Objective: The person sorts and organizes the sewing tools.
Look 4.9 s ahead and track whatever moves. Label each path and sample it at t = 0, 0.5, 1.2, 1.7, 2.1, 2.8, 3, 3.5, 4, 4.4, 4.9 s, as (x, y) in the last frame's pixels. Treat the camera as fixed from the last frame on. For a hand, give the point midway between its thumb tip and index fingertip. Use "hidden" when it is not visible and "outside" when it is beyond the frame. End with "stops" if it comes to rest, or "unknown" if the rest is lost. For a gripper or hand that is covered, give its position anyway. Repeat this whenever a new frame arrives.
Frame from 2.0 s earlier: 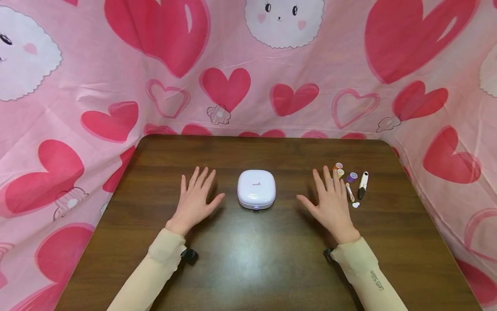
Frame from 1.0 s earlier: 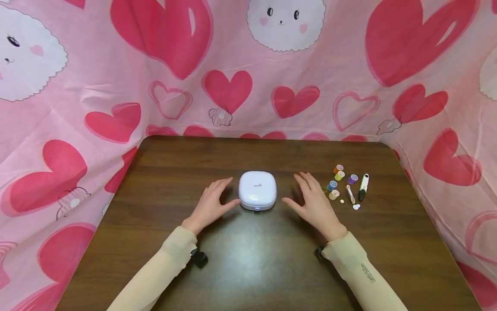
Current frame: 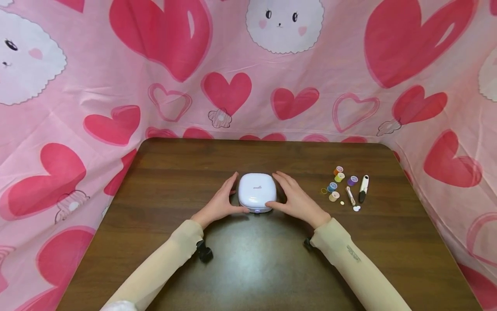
right hand: (269, 190) (262, 191) (261, 191) (261, 192) (262, 189) (263, 182) (265, 178) (270, 162) (275, 157) stops

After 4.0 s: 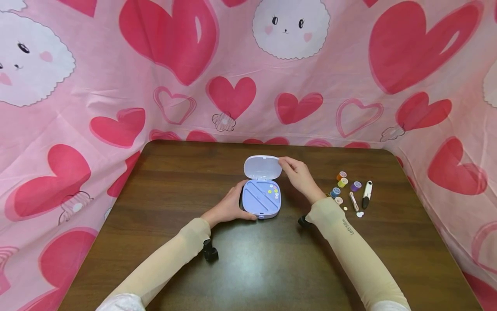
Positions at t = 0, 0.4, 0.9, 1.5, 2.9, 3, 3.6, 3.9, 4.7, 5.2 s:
right hand: (278, 161) (279, 159) (278, 161) (279, 164) (268, 204) (267, 205) (267, 207) (267, 205) (267, 204) (274, 200)

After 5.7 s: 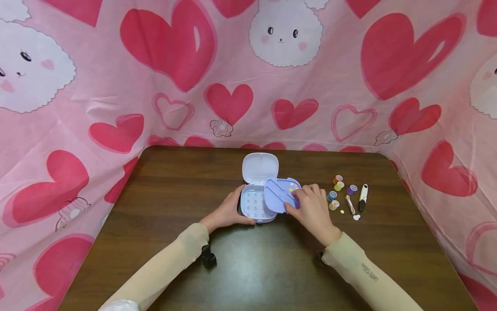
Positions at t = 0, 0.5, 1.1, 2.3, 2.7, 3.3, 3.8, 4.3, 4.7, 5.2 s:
purple inner tray: (283, 195) (296, 189) (297, 178) (293, 172) stops
right hand: (290, 202) (303, 196) (304, 185) (299, 177) (300, 178) (299, 175) (304, 180) (311, 190) (321, 201) (336, 211)

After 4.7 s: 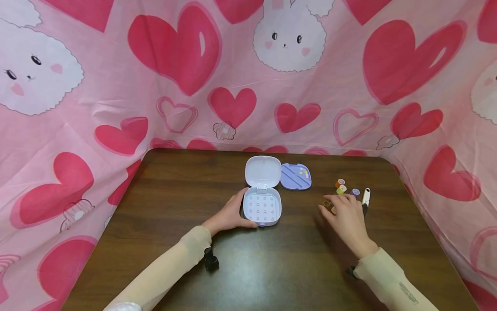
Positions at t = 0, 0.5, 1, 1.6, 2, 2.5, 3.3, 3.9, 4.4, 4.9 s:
beige thread spool: (338, 208) (338, 208) (338, 208) (336, 209) (337, 208) (337, 208) (331, 207) (319, 205) (304, 202) (290, 198)
right hand: (324, 205) (339, 214) (348, 212) (342, 213) (340, 211) (340, 211) (334, 209) (322, 206) (305, 203) (292, 200)

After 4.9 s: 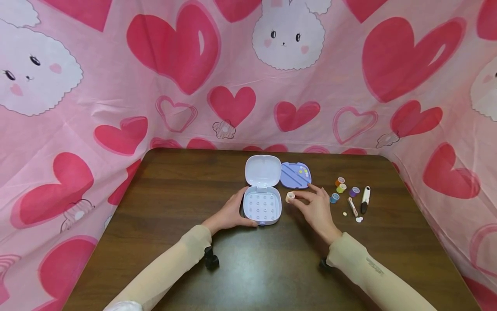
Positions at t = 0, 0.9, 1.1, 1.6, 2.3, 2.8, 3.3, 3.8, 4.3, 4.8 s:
beige thread spool: (290, 197) (274, 192) (272, 192) (266, 192) (260, 191) (264, 190) (258, 192) (254, 194) stops
right hand: (292, 198) (275, 194) (273, 194) (266, 194) (260, 192) (263, 191) (257, 193) (253, 194) stops

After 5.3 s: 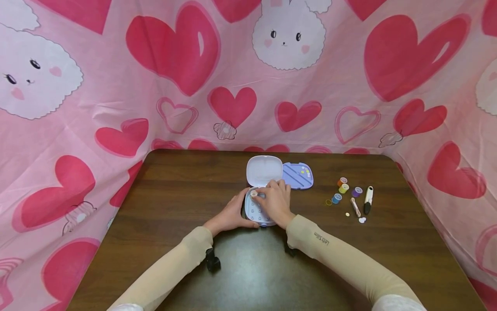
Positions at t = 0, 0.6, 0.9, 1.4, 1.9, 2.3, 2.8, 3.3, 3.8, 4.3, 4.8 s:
right hand: (253, 195) (253, 195) (253, 195) (253, 196) (255, 195) (254, 196) (253, 196) (256, 197) (270, 196) (290, 199) (314, 199)

